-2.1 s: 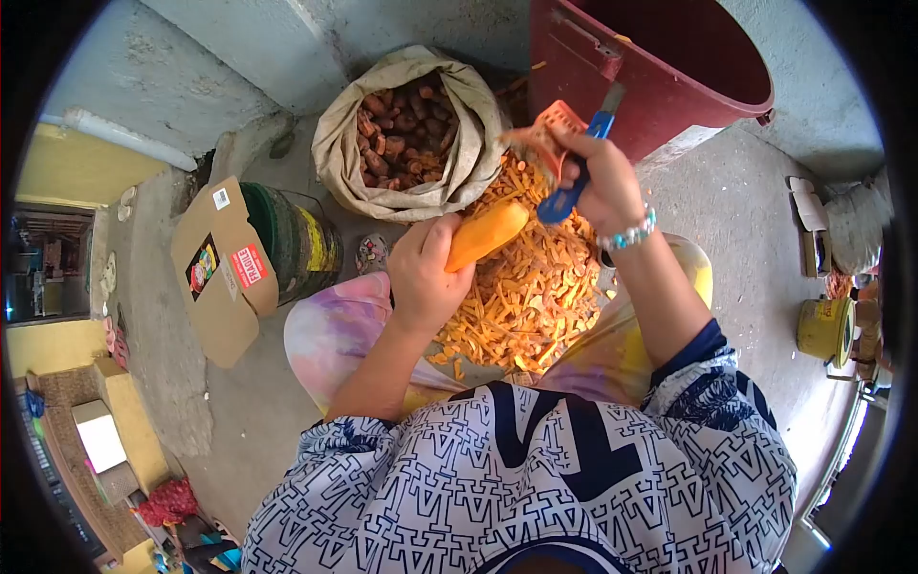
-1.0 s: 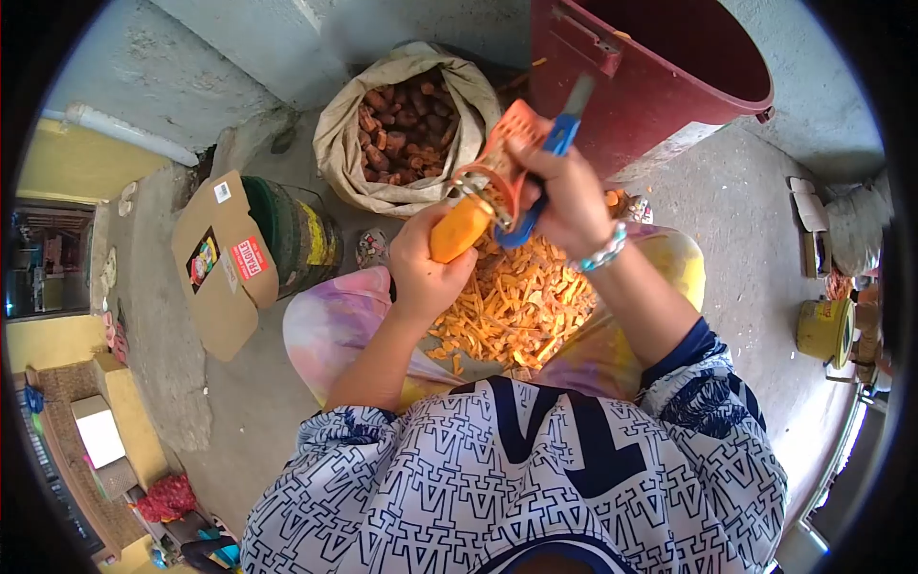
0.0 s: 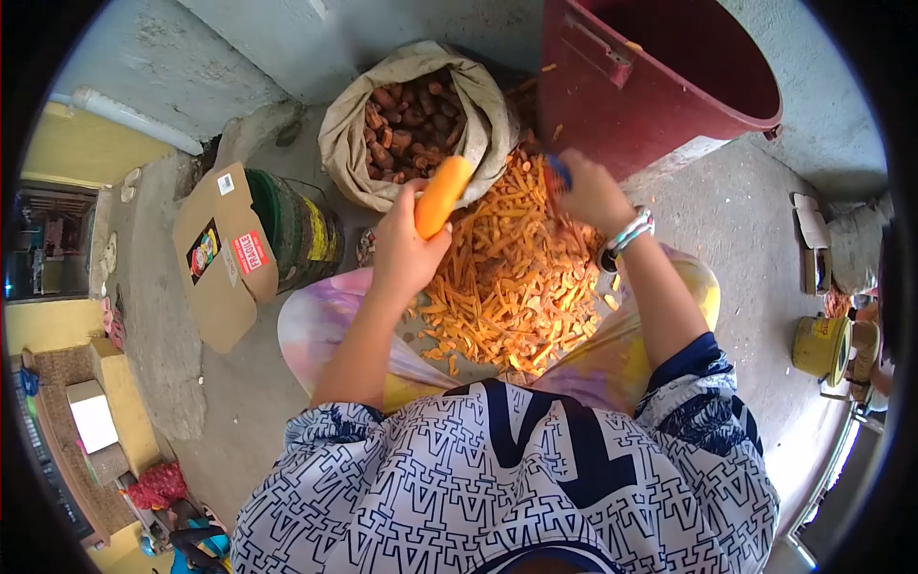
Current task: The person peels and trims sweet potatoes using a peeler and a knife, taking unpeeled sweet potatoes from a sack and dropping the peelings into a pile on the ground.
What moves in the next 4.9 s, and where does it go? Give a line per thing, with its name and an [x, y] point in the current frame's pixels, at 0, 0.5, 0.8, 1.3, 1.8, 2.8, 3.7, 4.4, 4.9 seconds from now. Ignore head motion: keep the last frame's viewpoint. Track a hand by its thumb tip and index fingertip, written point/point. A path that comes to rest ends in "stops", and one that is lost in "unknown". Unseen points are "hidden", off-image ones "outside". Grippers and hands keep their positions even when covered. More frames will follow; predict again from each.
thick unpeeled sweet potato: hidden hidden hidden hidden [411, 102] [405, 132] [416, 127] [423, 133] [436, 145]
orange plastic peeler: [554, 204] hidden hidden hidden [535, 127] [491, 171] [531, 90] [479, 146] [496, 161]
blue utility knife: [558, 171] [505, 201] [512, 189] [541, 177] [561, 106] [503, 150] [580, 95] [493, 156] [491, 159]
left hand: [445, 224]/[424, 191] outside [408, 105]/[413, 94] [405, 143]/[406, 126] [394, 106]/[418, 88] [436, 159]/[399, 107] [433, 134]/[429, 114] [446, 165]/[425, 119] [460, 173]/[436, 128]
right hand: [567, 188]/[566, 168] [530, 214]/[528, 199] [535, 196]/[527, 180] [564, 184]/[553, 167] [537, 116]/[541, 88] [502, 161]/[494, 139] [548, 79]/[554, 76] [511, 155]/[489, 136] [499, 155]/[476, 138]

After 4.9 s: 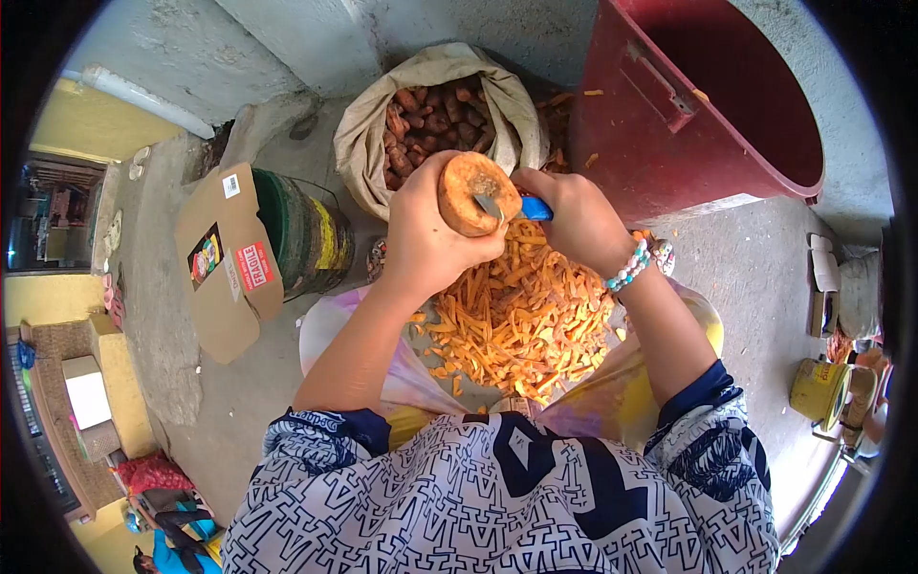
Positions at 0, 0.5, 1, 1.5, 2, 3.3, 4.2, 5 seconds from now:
thick unpeeled sweet potato: [475, 194] [492, 229] [506, 239] [517, 254] [512, 250] [508, 290] [486, 253] [475, 251]
orange plastic peeler: [539, 216] [554, 235] [567, 253] [569, 258] [560, 303] hidden hidden [549, 290]
blue utility knife: [532, 208] [549, 175] [588, 268] [584, 278] [573, 287] [553, 265] [527, 296] [544, 274]
left hand: [500, 231]/[476, 172] [513, 274]/[505, 209] [520, 290]/[498, 209] [530, 299]/[502, 223] [524, 301]/[494, 224] [490, 327]/[507, 251] [431, 230]/[477, 223] [424, 230]/[469, 222]
right hand: [541, 205]/[518, 182] [570, 184]/[550, 164] [603, 268]/[581, 243] [592, 279]/[575, 250] [564, 300]/[554, 269] [581, 263]/[564, 233] [544, 310]/[545, 287] [554, 287]/[557, 272]

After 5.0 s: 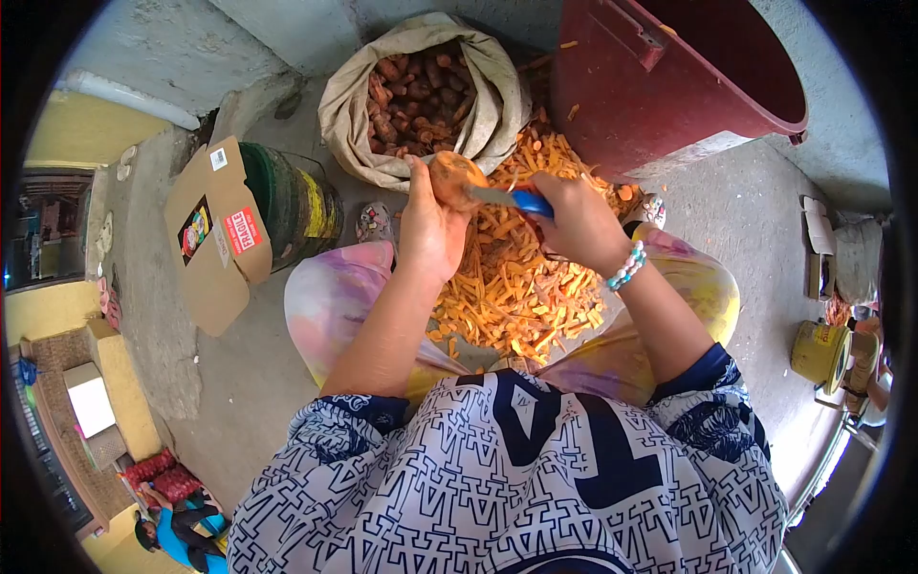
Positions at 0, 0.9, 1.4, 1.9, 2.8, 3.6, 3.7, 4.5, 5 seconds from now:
thick unpeeled sweet potato: [456, 181] [469, 184] [465, 184] [472, 197] [484, 210] [509, 231] [488, 211] [488, 213] [477, 216]
orange plastic peeler: [534, 218] [565, 211] hidden hidden hidden hidden hidden hidden hidden
blue utility knife: [528, 202] [566, 185] [538, 215] [534, 214] [534, 204] [573, 157] [591, 158] [532, 215] [516, 212]
left hand: [403, 161]/[449, 155] [508, 208]/[464, 155] [499, 214]/[471, 167] [502, 232]/[473, 180] [510, 248]/[475, 188] [526, 275]/[519, 211] [517, 258]/[503, 196] [514, 251]/[498, 202] [501, 246]/[489, 209]
right hand: [539, 215]/[541, 200] [579, 197]/[575, 181] [554, 222]/[551, 207] [551, 211]/[540, 196] [544, 206]/[527, 191] [598, 169]/[581, 150] [604, 175]/[587, 158] [550, 219]/[540, 208] [532, 218]/[523, 207]

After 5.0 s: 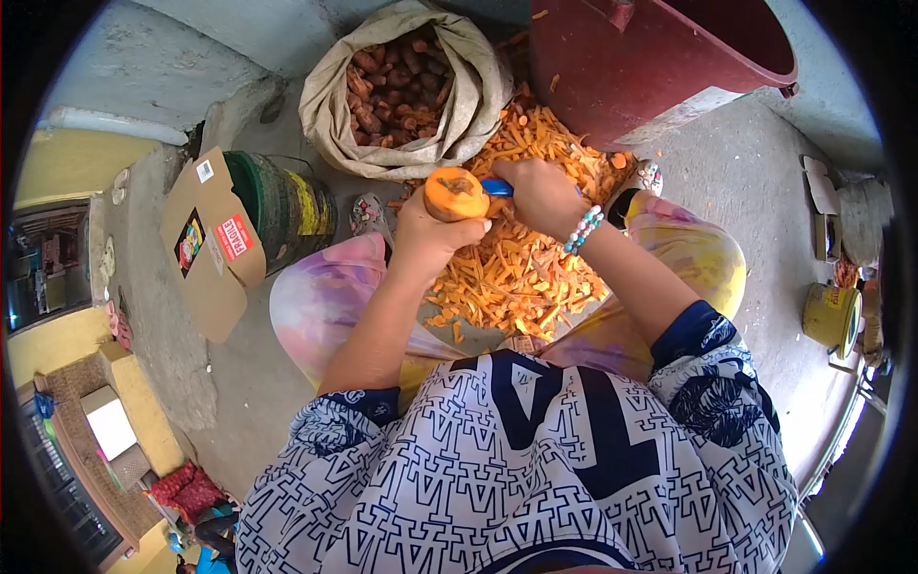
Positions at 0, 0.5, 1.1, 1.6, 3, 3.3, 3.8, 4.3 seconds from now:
thick unpeeled sweet potato: [455, 195] [456, 200] [460, 211] [436, 194] [443, 198] [449, 194] [442, 184] [437, 184]
orange plastic peeler: hidden hidden hidden hidden [543, 219] [550, 222] [495, 226] [496, 228]
blue utility knife: [498, 188] [492, 191] [566, 179] [533, 174] [536, 202] [539, 203] [500, 211] [491, 207]
left hand: [481, 224]/[466, 187] [484, 228]/[468, 200] [488, 248]/[470, 199] [473, 227]/[441, 176] [466, 218]/[442, 161] [472, 215]/[448, 161] [475, 222]/[450, 175] [467, 211]/[431, 164]
right hand: [514, 193]/[505, 182] [511, 195]/[494, 181] [578, 176]/[578, 174] [558, 179]/[541, 166] [560, 213]/[544, 205] [565, 218]/[548, 206] [517, 226]/[513, 215] [507, 218]/[488, 203]

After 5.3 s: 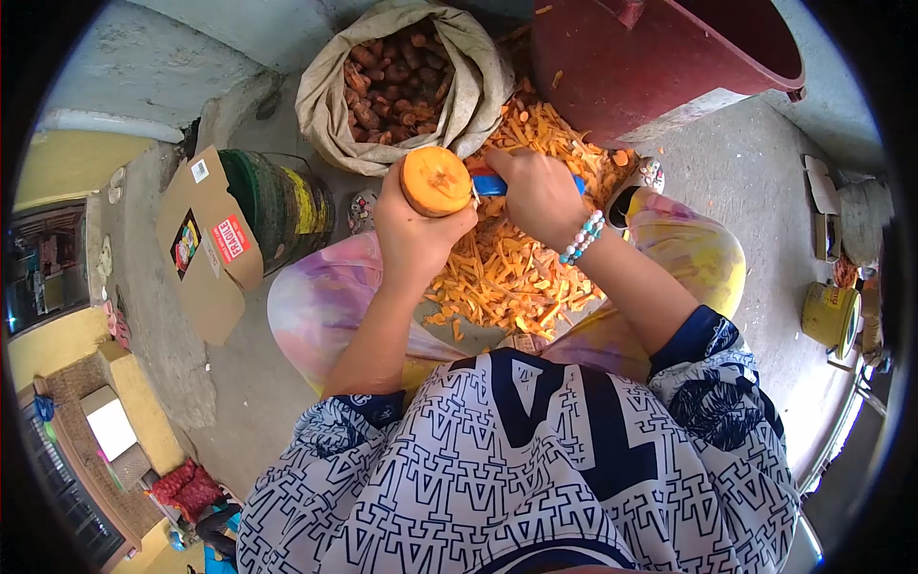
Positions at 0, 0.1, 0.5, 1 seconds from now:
left hand: [472, 204]/[435, 164] [471, 204]/[433, 165] [475, 221]/[449, 186] [477, 231]/[461, 192]

